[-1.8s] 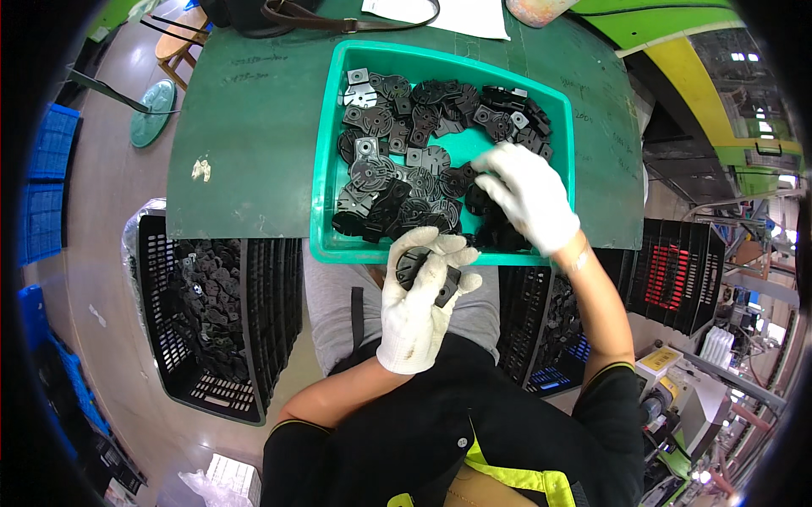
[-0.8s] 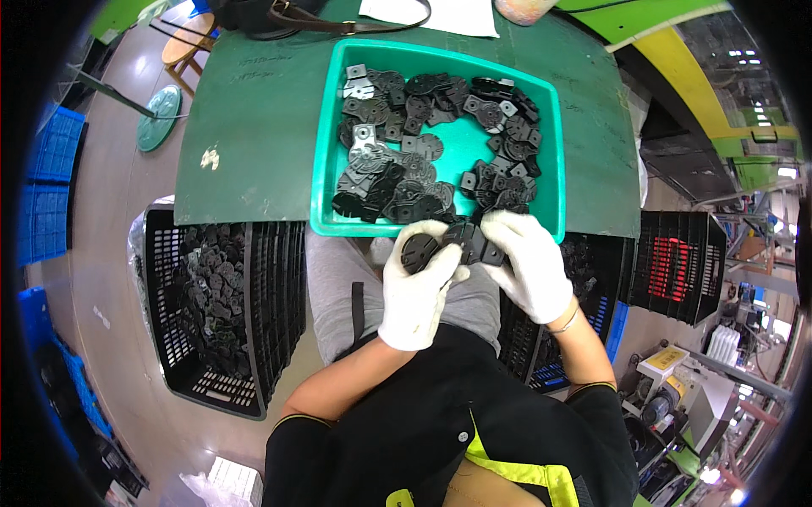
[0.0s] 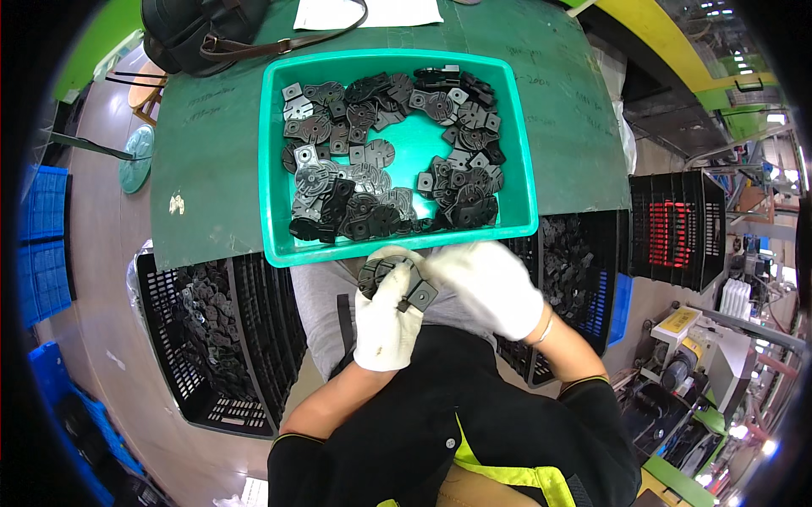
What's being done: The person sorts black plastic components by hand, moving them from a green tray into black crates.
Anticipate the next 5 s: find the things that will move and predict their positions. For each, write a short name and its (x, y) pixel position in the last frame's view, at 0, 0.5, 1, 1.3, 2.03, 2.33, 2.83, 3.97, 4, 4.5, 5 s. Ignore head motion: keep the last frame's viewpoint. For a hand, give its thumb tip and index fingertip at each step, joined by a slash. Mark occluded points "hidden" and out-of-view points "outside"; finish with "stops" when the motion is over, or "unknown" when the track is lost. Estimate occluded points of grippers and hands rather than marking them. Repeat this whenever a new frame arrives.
stack of black plastic components: (391, 280) (413, 280) (433, 284) (433, 292) (443, 304) (452, 309) (416, 314) (385, 307) (381, 305) (364, 296) (372, 296)
black plastic disc with tab: hidden hidden (475, 235) (471, 259) (494, 296) (582, 269) hidden hidden hidden hidden hidden
black plastic disc with tab: hidden hidden hidden hidden hidden hidden hidden hidden hidden (413, 230) (371, 294)
left hand: (405, 270)/(406, 256) (430, 283)/(425, 251) (412, 285)/(450, 251) (399, 291)/(450, 254) (474, 321)/(464, 278) (483, 330)/(471, 286) (414, 317)/(422, 271) (398, 316)/(407, 292) (395, 314)/(404, 288) (348, 282)/(381, 267) (380, 302)/(391, 271)
right hand: (456, 272)/(437, 250) (477, 190)/(467, 172) (492, 262)/(492, 254) (487, 280)/(491, 275) (487, 314)/(497, 301) (580, 275)/(572, 277) (546, 262)/(538, 251) (388, 227)/(392, 212) (385, 209)/(392, 192) (440, 221)/(419, 215) (401, 199)/(401, 177)

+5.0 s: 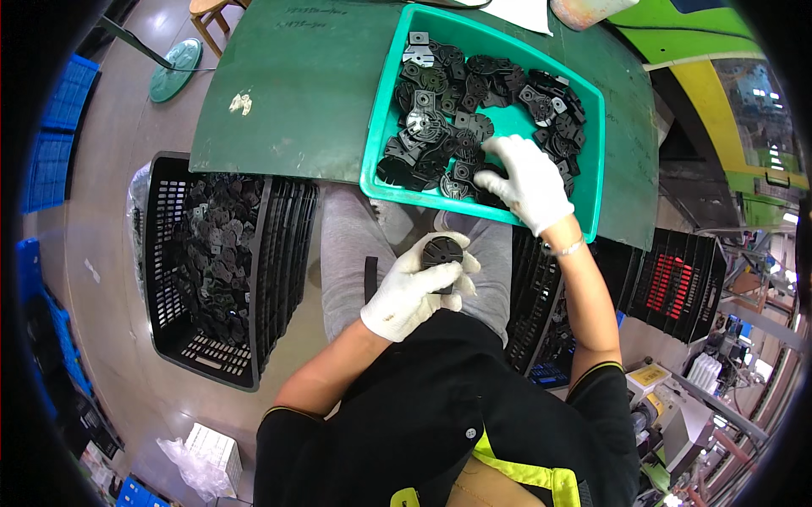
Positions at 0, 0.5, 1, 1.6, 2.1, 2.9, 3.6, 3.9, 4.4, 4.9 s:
stack of black plastic components: (441, 259) (440, 255) (439, 265) (448, 271) (472, 290) (486, 290) (493, 290) (418, 266) hidden hidden
black plastic disc with tab: hidden (498, 194) (441, 267) (449, 272) hidden hidden hidden hidden hidden hidden
black plastic disc with tab: hidden hidden hidden (496, 177) (523, 261) (509, 295) (606, 294) hidden hidden hidden
left hand: (454, 266)/(463, 240) (451, 258)/(459, 235) (451, 264)/(460, 239) (460, 272)/(460, 241) (485, 288)/(482, 252) (508, 312)/(498, 266) (514, 301)/(504, 268) (431, 269)/(417, 251) (196, 250)/(179, 259) (391, 246)/(382, 223)
right hand: (485, 177)/(491, 157) (517, 199)/(515, 186) (487, 218)/(483, 200) (508, 195)/(512, 183) (523, 281)/(537, 285) (504, 312)/(513, 295) (603, 297)/(595, 291) (587, 295)/(578, 288) (571, 184)/(569, 167) (582, 188)/(585, 173)

